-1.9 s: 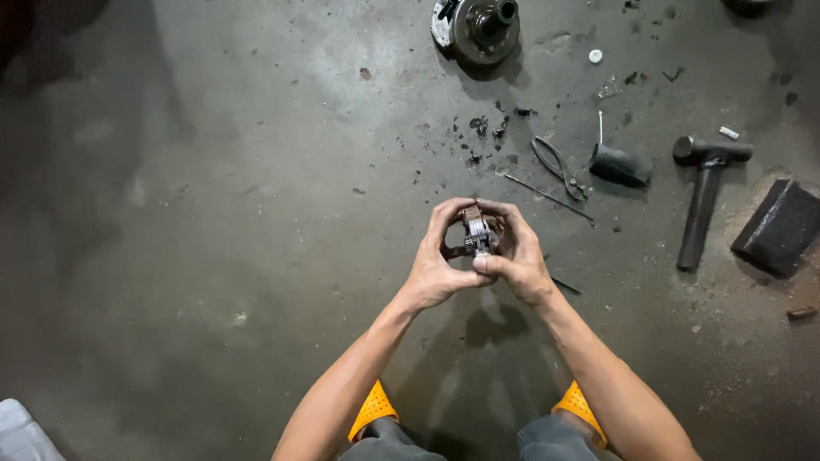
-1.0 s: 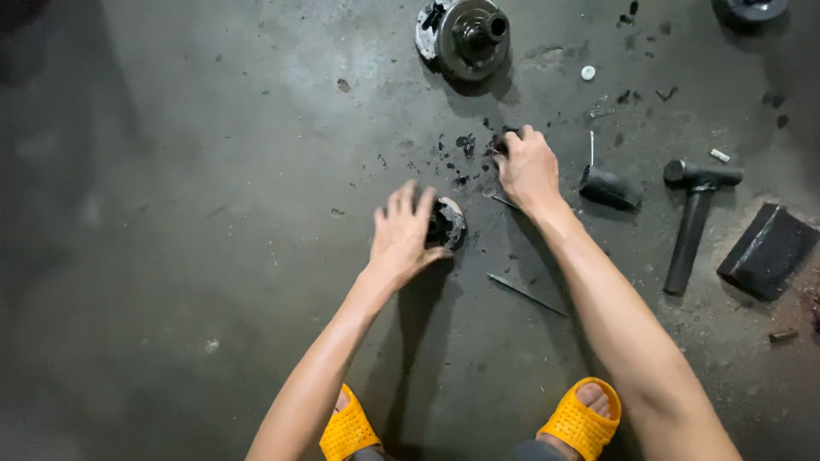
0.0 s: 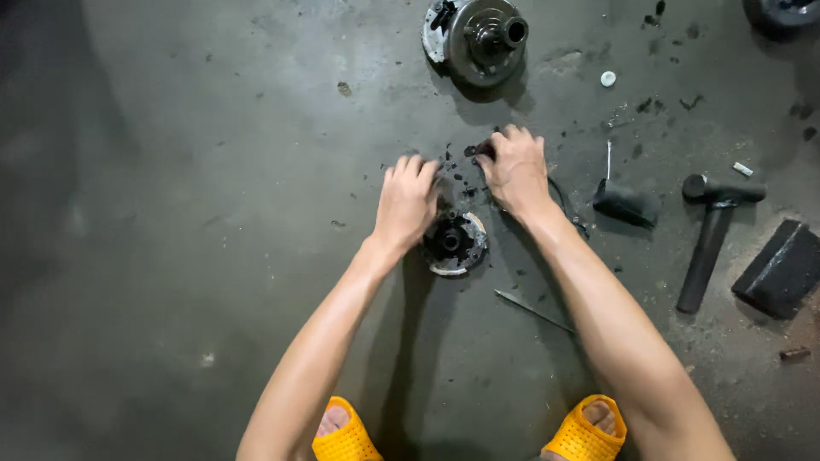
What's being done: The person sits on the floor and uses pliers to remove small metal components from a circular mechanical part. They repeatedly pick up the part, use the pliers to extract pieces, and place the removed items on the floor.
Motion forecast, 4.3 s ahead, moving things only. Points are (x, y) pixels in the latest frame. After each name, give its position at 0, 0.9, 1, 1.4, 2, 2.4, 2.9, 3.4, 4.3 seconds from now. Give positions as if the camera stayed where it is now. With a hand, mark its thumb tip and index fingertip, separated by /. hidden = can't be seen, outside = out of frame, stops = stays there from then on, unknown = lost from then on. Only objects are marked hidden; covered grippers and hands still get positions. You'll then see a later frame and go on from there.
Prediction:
metal pliers: (569, 211) (569, 211) (569, 211) (569, 211) (569, 211) (569, 211) (569, 211) (569, 211) (673, 198)
left hand: (440, 189)/(438, 164) (437, 183)/(428, 182) (419, 214)/(412, 207) (418, 248)/(419, 241) (422, 250)/(421, 248) (422, 254)/(416, 256) (418, 240)/(406, 239) (449, 166)/(449, 163) (429, 196)/(429, 185)
right hand: (479, 160)/(493, 152) (466, 211)/(463, 193) (452, 215)/(457, 210) (455, 206)/(464, 202) (465, 151)/(473, 145) (464, 147)/(475, 147) (475, 250)/(479, 241) (477, 256)/(480, 250) (642, 194)/(655, 191)

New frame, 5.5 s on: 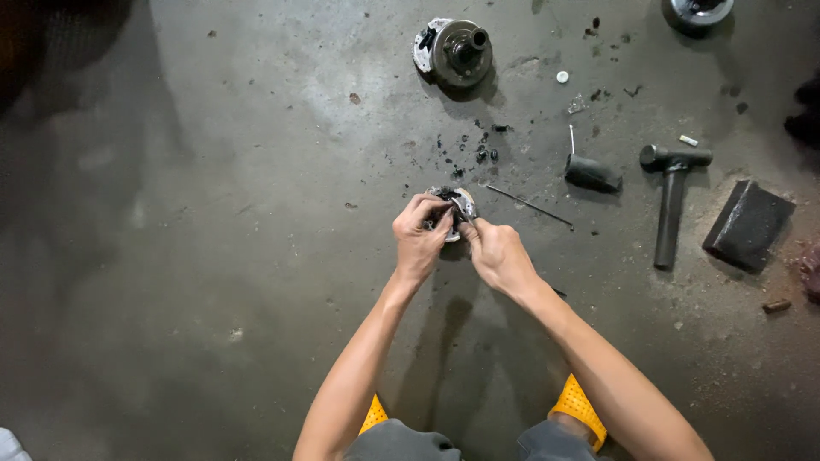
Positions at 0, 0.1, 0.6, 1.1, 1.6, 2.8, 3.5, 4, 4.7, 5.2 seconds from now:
round metal clutch assembly: (448, 214) (448, 214) (448, 214) (448, 214) (448, 214) (456, 219) (455, 222) (463, 228) (461, 226) (455, 228)
metal pliers: (469, 225) (467, 225) (476, 233) (492, 216) (493, 216) (473, 224) (500, 172) (488, 203) (475, 192) (485, 206)
left hand: (452, 209)/(450, 207) (452, 208)/(450, 208) (456, 212)/(455, 209) (461, 217)/(458, 214) (459, 214)/(459, 215) (451, 193)/(450, 191) (442, 193)/(443, 192) (458, 201)/(456, 200) (454, 196)/(452, 196) (408, 232)/(409, 232)
right hand: (464, 225)/(474, 245) (465, 223)/(474, 246) (468, 224)/(471, 246) (475, 215)/(481, 223) (487, 210)/(487, 218) (483, 237)/(482, 245) (499, 190)/(501, 187) (492, 219)/(488, 212) (493, 198)/(491, 208) (489, 222)/(489, 220)

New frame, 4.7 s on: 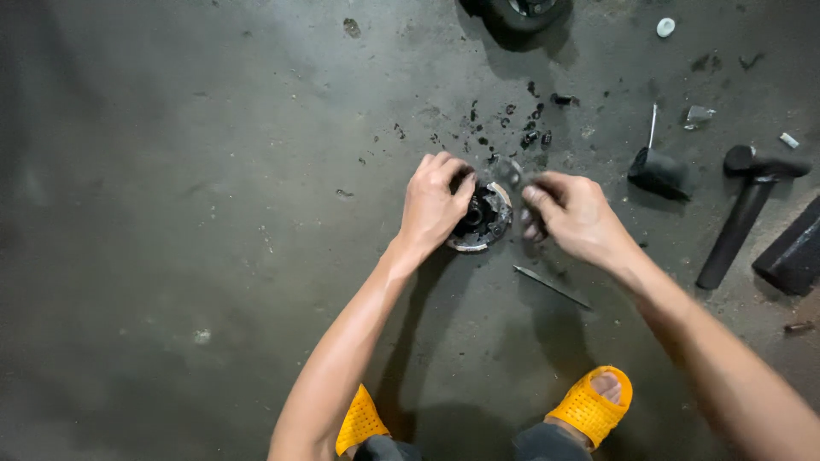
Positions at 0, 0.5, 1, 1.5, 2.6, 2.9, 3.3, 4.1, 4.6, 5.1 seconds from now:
round metal clutch assembly: (478, 216) (470, 217) (470, 217) (463, 222) (490, 233) (502, 229) (491, 222) (501, 234) stops
metal pliers: (520, 197) (528, 214) (613, 192) (613, 192) (613, 192) (613, 192) (613, 192) (599, 205) (624, 167) (546, 281)
left hand: (474, 178)/(470, 175) (409, 220)/(410, 219) (437, 214)/(413, 182) (460, 255)/(438, 194) (494, 288)/(465, 244) (464, 245)/(453, 226) (460, 234)/(441, 225) (408, 189)/(403, 181) (435, 202)/(431, 198) (468, 219)/(464, 215)
right hand: (529, 190)/(521, 200) (513, 214)/(514, 210) (516, 207)/(521, 187) (469, 203)/(482, 177) (524, 218)/(529, 204) (521, 209)/(523, 185) (481, 225)/(480, 212) (574, 201)/(579, 195) (609, 163)/(627, 143) (543, 272)/(532, 285)

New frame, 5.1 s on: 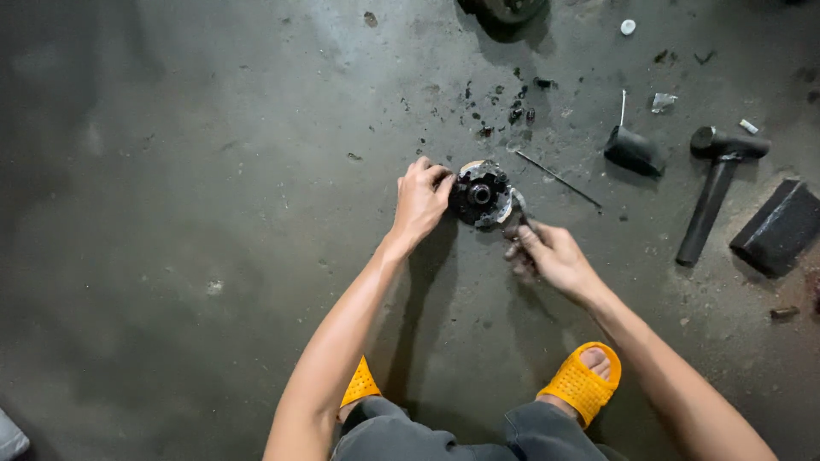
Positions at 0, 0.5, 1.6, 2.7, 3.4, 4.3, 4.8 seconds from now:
round metal clutch assembly: (482, 195) (485, 196) (478, 191) (469, 193) stops
metal pliers: (520, 224) (493, 216) (476, 209) (479, 190) (478, 192) (475, 196) (480, 200)
left hand: (454, 178)/(451, 177) (460, 187)/(460, 185) (459, 195)/(458, 187) stops
right hand: (520, 225)/(510, 242) (487, 222)/(487, 225) (484, 206)/(482, 219) (485, 196)/(491, 211) (488, 198)/(498, 216) (478, 199)/(490, 220) (481, 197)/(495, 219)

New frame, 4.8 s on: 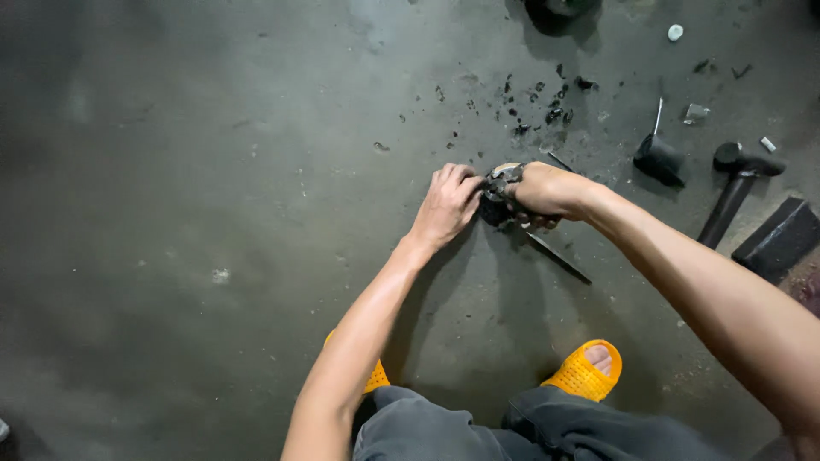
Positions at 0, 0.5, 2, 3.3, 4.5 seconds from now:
round metal clutch assembly: (504, 196) (504, 189) (508, 166) stops
metal pliers: (512, 196) (518, 141) (649, 145) (533, 154) (522, 193)
left hand: (482, 191)/(483, 180) (473, 190)/(456, 186) (426, 144)/(427, 139) (507, 124)/(519, 113) (517, 164)/(517, 160)
right hand: (505, 191)/(517, 214) (522, 143)/(519, 153) (625, 139)/(637, 131) (530, 155)/(519, 185) (524, 181)/(520, 201)

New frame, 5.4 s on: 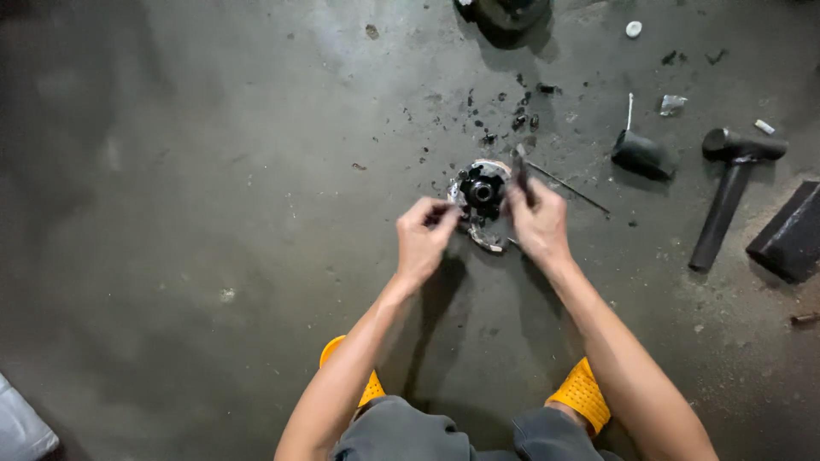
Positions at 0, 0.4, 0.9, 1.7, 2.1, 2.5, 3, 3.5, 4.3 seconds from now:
round metal clutch assembly: (482, 193) (473, 206) (471, 206) (481, 205) (478, 208) (472, 210) (469, 210) (473, 211) (485, 208)
metal pliers: (523, 179) (525, 198) (485, 187) (523, 226) (513, 213) (505, 207) (507, 204) (512, 204) (583, 138)
left hand: (457, 212)/(455, 207) (440, 194)/(442, 190) (446, 186)/(447, 182) (480, 177)/(475, 179) (476, 194)/(477, 180) (475, 198)/(475, 184) (471, 198)/(474, 184) (474, 199)/(475, 184) (484, 112)/(485, 103)
right hand: (511, 188)/(507, 202) (512, 198)/(511, 194) (485, 195)/(481, 181) (528, 216)/(511, 226) (511, 198)/(509, 218) (504, 193)/(509, 214) (501, 188)/(510, 214) (506, 192)/(517, 216) (562, 153)/(553, 152)

